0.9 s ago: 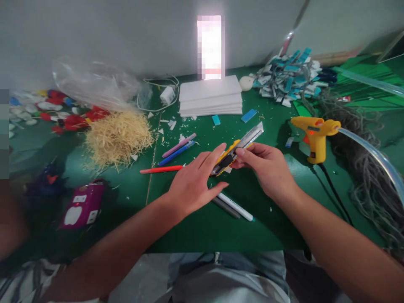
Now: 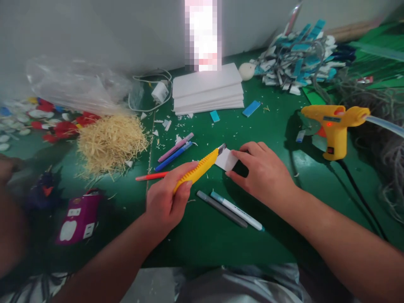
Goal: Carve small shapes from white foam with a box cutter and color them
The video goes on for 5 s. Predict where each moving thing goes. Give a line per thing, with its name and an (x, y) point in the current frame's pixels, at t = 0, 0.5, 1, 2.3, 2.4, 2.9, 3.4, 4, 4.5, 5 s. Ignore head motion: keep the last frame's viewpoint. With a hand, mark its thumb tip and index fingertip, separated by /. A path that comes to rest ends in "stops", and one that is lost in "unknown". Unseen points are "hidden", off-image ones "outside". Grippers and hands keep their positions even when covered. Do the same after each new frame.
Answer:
yellow box cutter: (201, 167) (203, 169) (206, 169) (212, 171) (211, 171) (217, 171) (216, 172) (214, 177) (212, 179) (205, 188)
left hand: (182, 179)/(196, 165) (188, 178)/(199, 165) (191, 179)/(202, 167) (205, 182)/(211, 168) (205, 182)/(211, 168) (212, 186)/(219, 171) (212, 187)/(219, 172) (209, 186)/(215, 176) (204, 189)/(213, 179) (198, 198)/(205, 188)

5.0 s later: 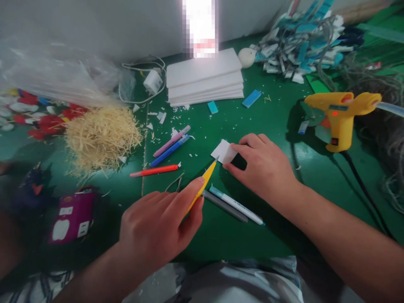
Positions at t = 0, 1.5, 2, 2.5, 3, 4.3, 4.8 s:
yellow box cutter: (203, 183) hidden hidden hidden (202, 158) stops
white foam square: (224, 152) (207, 168) (208, 167) (208, 168) (216, 174) (220, 175) (214, 175)
left hand: (196, 194)/(203, 183) (196, 167)/(195, 169) (198, 169)/(199, 169) (204, 170)/(197, 175) (215, 177)/(205, 176) (229, 195)/(210, 152) (224, 187)/(211, 158)
right hand: (229, 161)/(230, 155) (219, 178)/(211, 157) (220, 180)/(213, 155) (219, 182)/(207, 160) (214, 184)/(221, 170) (219, 166)/(218, 157) (218, 177)/(209, 176)

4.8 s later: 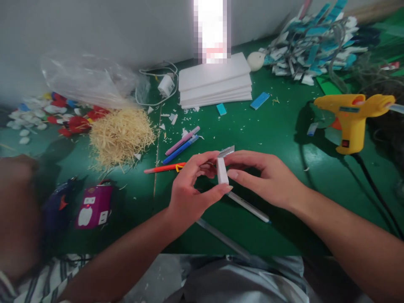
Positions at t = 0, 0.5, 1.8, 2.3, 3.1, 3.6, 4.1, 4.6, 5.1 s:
yellow box cutter: (221, 153) (221, 153) (221, 153) (221, 153) (210, 157) (227, 162) (223, 167) (223, 166) (226, 162)
white foam square: (222, 172) (223, 174) (246, 147) (246, 156) (240, 153) (239, 148) (238, 147) (239, 148) (238, 151)
gray marker pen: (224, 239) (224, 239) (226, 237) (243, 216) (240, 214) stops
left hand: (231, 183)/(219, 156) (230, 186)/(223, 156) (212, 227)/(240, 200) (228, 199)/(235, 191) (204, 167)/(217, 144) (219, 176)/(231, 157) (218, 179)/(231, 154) (217, 177)/(230, 157) (215, 179)/(229, 162)
right hand: (226, 174)/(218, 173) (224, 184)/(214, 168) (252, 144)/(249, 134) (251, 151)/(245, 149) (244, 162)/(243, 148) (246, 157)/(240, 141) (244, 155)/(238, 138) (242, 155)/(238, 139) (239, 157)/(239, 146)

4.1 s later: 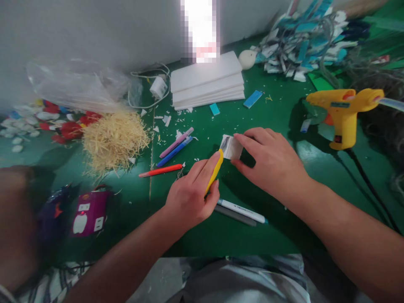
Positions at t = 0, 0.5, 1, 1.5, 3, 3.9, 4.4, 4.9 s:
yellow box cutter: (216, 168) (217, 167) (219, 163) (226, 158) (219, 168) (214, 177) (216, 190) (211, 201)
left hand: (212, 180)/(223, 155) (212, 178)/(222, 157) (209, 181)/(222, 162) (217, 184)/(230, 170) (226, 168)/(227, 155) (227, 165)/(237, 159) (226, 178)/(236, 169) (218, 185)/(236, 177)
right hand: (238, 155)/(231, 138) (236, 155)/(232, 139) (233, 157)/(233, 146) (234, 159)/(236, 150) (233, 160)/(237, 152) (234, 160)/(238, 156) stops

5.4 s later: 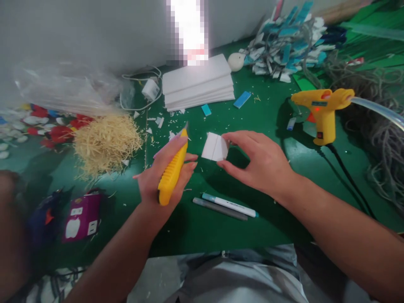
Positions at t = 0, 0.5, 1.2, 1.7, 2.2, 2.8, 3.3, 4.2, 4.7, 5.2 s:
yellow box cutter: (188, 179) (175, 162) (151, 155) (188, 159) (197, 161) (191, 162) (190, 164) (189, 164) (177, 174) (188, 168)
white foam square: (215, 147) (208, 158) (235, 141) (228, 154) (232, 153) (233, 156) (233, 156) (233, 152) (225, 157) (224, 157)
white foam strip: hidden hidden (178, 148) (198, 150) (210, 155) (215, 157) (210, 152) (207, 142) stops
right hand: (221, 158)/(221, 141) (215, 171)/(210, 143) (226, 151)/(227, 132) (227, 157)/(221, 149) (221, 160)/(215, 145) (223, 159)/(221, 155) (218, 156)/(212, 152) (237, 158)/(225, 141) (229, 163)/(226, 151) (228, 163)/(224, 151)

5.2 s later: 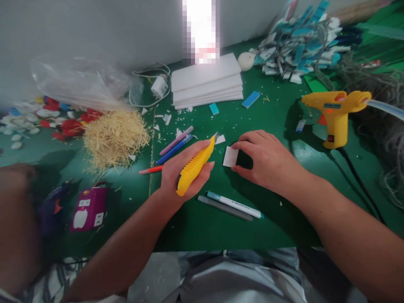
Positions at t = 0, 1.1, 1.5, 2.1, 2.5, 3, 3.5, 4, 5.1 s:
yellow box cutter: (196, 166) (211, 184) (206, 180) (214, 179) (216, 180) stops
left hand: (209, 162)/(211, 145) (225, 179)/(228, 162) (220, 174)/(223, 161) (229, 176)/(228, 160) (231, 177)/(230, 160) (229, 176)/(232, 161) (228, 175)/(232, 163) stops

